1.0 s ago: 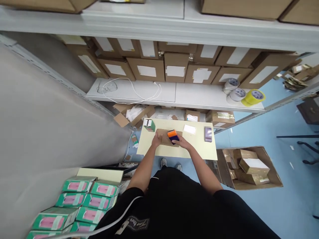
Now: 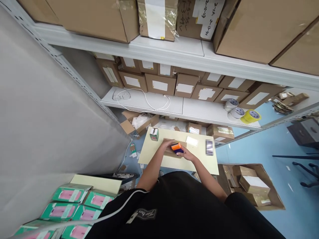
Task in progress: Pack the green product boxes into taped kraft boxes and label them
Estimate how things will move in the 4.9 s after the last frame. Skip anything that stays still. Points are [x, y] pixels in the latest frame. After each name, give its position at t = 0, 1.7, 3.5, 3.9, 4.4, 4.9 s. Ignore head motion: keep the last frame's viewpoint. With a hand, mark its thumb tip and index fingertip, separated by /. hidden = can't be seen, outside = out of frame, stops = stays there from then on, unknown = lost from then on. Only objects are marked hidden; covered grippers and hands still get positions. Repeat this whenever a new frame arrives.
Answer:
orange and blue tape dispenser: [177, 149] hidden [168, 145] [168, 145] [169, 144] [180, 147]
left hand: [176, 139]/[175, 142] [169, 135]/[169, 135] unknown

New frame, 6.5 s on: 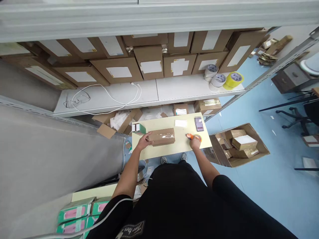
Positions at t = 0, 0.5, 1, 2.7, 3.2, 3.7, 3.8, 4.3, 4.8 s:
small kraft cardboard box: [161, 137] [162, 137] [164, 130] [167, 139] [171, 142] [161, 160] [157, 172] outside outside
left hand: [154, 142]/[151, 133] [153, 137]/[151, 132] [152, 135]/[148, 132] [161, 146]/[153, 137] [165, 150]/[158, 144] [161, 176]/[144, 175] [159, 189]/[140, 191] outside outside
right hand: [189, 139]/[191, 138] [171, 133]/[174, 138] [176, 131]/[177, 131] unknown

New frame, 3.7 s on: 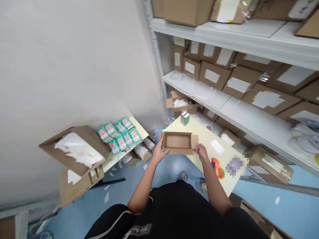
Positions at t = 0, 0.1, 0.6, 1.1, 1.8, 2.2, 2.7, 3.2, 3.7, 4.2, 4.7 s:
small kraft cardboard box: [178, 143] [170, 145] [117, 178] [87, 192] [89, 185] [88, 187] [86, 190] [96, 184] [138, 167] [178, 157] [191, 139]
white foam padding sheet: hidden hidden hidden hidden [71, 145] [59, 150] [40, 172] [70, 196] [126, 173] [175, 159] [187, 134]
left hand: [169, 150]/[162, 138] [161, 155]/[153, 142] [108, 194]/[94, 184] [79, 213]/[63, 208] [79, 202]/[67, 193] [79, 204]/[68, 193] [76, 208]/[68, 194] [86, 203]/[77, 190] [129, 180]/[123, 163] [167, 161]/[167, 145] [181, 141]/[185, 129]
right hand: [196, 143]/[196, 146] [187, 143]/[188, 145] [129, 164]/[135, 161] [83, 167]/[88, 156] [82, 148]/[82, 143] [72, 150]/[75, 149] [59, 168]/[70, 163] [95, 194]/[97, 184] [144, 173]/[145, 162] [187, 168]/[192, 160] [195, 145]/[203, 140]

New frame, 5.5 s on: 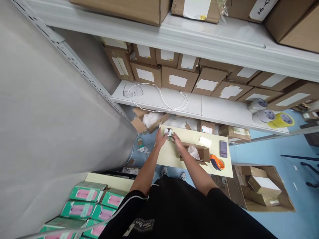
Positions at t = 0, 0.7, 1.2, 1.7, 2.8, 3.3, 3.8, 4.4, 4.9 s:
small kraft cardboard box: [193, 154] [193, 154] [196, 153] [195, 152] [183, 177] [155, 238] outside outside outside
green product box: [168, 133] [171, 137] [194, 152] [194, 152] [182, 176] [155, 232] outside outside outside
left hand: [167, 133]/[161, 127] [168, 136]/[161, 129] [186, 149]/[180, 141] [190, 156]/[191, 154] [180, 191]/[180, 192] outside outside outside outside
right hand: [172, 136]/[172, 131] [188, 141]/[188, 134] [209, 152]/[209, 148] [207, 156]/[208, 150] [199, 173]/[196, 162] [159, 237]/[148, 231] outside outside outside

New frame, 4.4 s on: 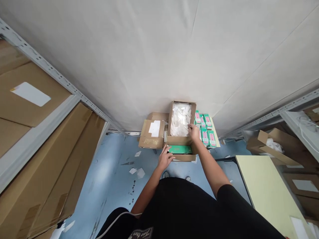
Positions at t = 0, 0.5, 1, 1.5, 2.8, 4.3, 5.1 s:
small kraft cardboard box: [180, 151] [191, 151] [227, 167] [269, 190] [281, 194] [283, 204] [278, 203]
green product box: [180, 150] [190, 153] [227, 168] [271, 191] [286, 194] hidden hidden
small white foam padding piece: [187, 127] [190, 148] [227, 162] [273, 186] [289, 192] hidden hidden
left hand: [174, 157]/[173, 159] [184, 160]/[183, 161] [214, 170]/[213, 170] [258, 187]/[256, 187] [266, 183]/[276, 182] [285, 198]/[284, 194] [278, 195]/[279, 192]
right hand: [190, 127]/[187, 125] [195, 156]/[194, 150] [247, 176]/[248, 167] [313, 230]/outside unknown

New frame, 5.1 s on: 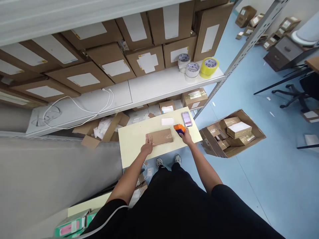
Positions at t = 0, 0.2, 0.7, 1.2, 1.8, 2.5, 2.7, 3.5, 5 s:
orange and blue tape dispenser: [180, 130] [166, 132] [164, 138] [163, 138] [162, 138] [158, 139] [157, 138] [156, 139] [177, 134]
left hand: [153, 143]/[151, 136] [153, 143]/[151, 136] [152, 136]/[153, 133] [158, 136]/[159, 137] [153, 136]/[156, 137] [140, 140]/[140, 142] [144, 140]/[143, 142] [150, 139]/[148, 139] [150, 143]/[148, 136]
right hand: [179, 133]/[181, 131] [166, 136]/[167, 131] [163, 142]/[163, 138] unknown

